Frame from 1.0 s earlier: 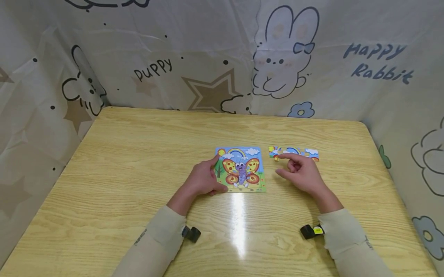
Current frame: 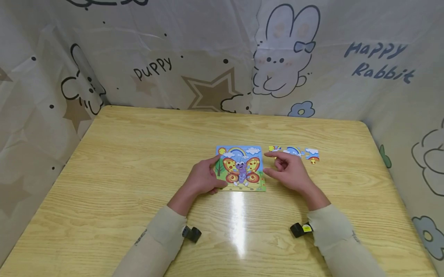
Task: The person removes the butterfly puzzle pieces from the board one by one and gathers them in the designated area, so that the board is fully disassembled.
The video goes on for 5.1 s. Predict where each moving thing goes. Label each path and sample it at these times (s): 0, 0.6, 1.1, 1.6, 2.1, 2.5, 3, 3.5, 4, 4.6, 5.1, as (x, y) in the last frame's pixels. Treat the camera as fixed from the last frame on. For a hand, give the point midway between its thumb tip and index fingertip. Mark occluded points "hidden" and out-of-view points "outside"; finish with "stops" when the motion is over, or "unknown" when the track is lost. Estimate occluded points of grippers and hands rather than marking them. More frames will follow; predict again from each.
puzzle piece with tree and wing: (225, 165) (225, 165) (225, 165) (225, 165) (225, 165) (226, 164) (226, 164) (226, 164) (227, 164) (234, 166) (246, 169)
right hand: (262, 163) (246, 163) (232, 164) (230, 166) (230, 167) (230, 167) (231, 166) (229, 167) (230, 167) (237, 168) (247, 170)

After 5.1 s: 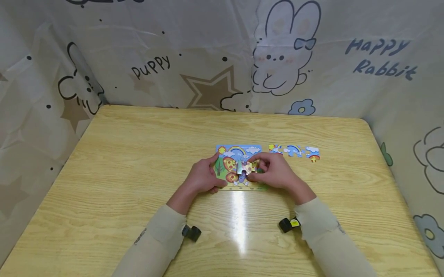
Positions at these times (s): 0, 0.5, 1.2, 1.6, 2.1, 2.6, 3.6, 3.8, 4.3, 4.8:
puzzle piece with tree and wing: (246, 168) (260, 168) (273, 168) (277, 167) stops
right hand: (247, 169) (261, 170) (274, 170) (278, 169) (279, 168) (280, 167) (270, 169) (264, 168) (247, 168) (239, 166)

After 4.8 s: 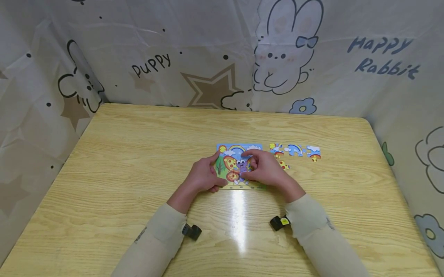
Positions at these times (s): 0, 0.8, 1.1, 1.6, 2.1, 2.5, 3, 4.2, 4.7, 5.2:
puzzle piece with purple butterfly face: (241, 165) (241, 164) (242, 163) (242, 164) (241, 165) (241, 165) (247, 166) (277, 168) (288, 168) (297, 168)
right hand: (240, 165) (239, 165) (240, 164) (240, 164) (240, 165) (241, 166) (247, 167) (277, 168) (288, 167) (296, 167)

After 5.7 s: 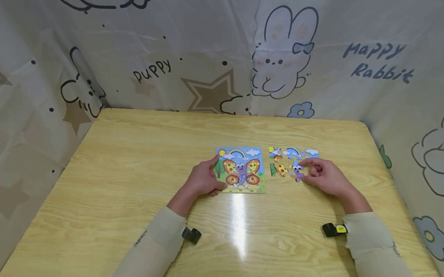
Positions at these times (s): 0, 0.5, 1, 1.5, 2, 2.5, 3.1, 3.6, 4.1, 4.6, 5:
right hand: (297, 170) (296, 170) (277, 168) (261, 168) (256, 169) stops

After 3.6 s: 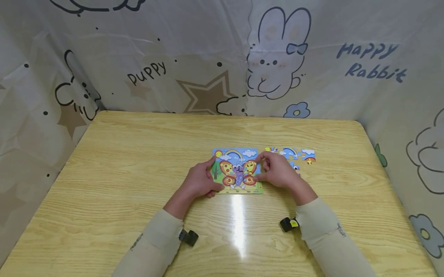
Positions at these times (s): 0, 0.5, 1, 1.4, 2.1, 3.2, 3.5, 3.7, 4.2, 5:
puzzle piece with yellow spotted wing: (250, 167) (248, 168) (247, 169) (249, 170) (263, 172) (298, 170) (305, 171) (307, 172) (312, 172) (312, 172)
right hand: (252, 170) (249, 170) (247, 172) (249, 171) (267, 174) (299, 173) (305, 173) (308, 173) stops

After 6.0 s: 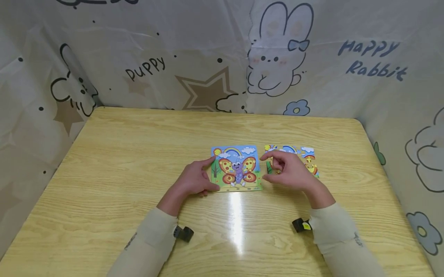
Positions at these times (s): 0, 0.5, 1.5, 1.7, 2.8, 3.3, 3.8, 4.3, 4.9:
green corner puzzle piece: (223, 179) (223, 179) (223, 179) (223, 178) (223, 178) (228, 181) (245, 185) (263, 186) (274, 189)
right hand: (261, 169) (240, 174) (227, 178) (227, 178) (228, 178) (232, 182) (249, 187) (266, 188) (277, 191)

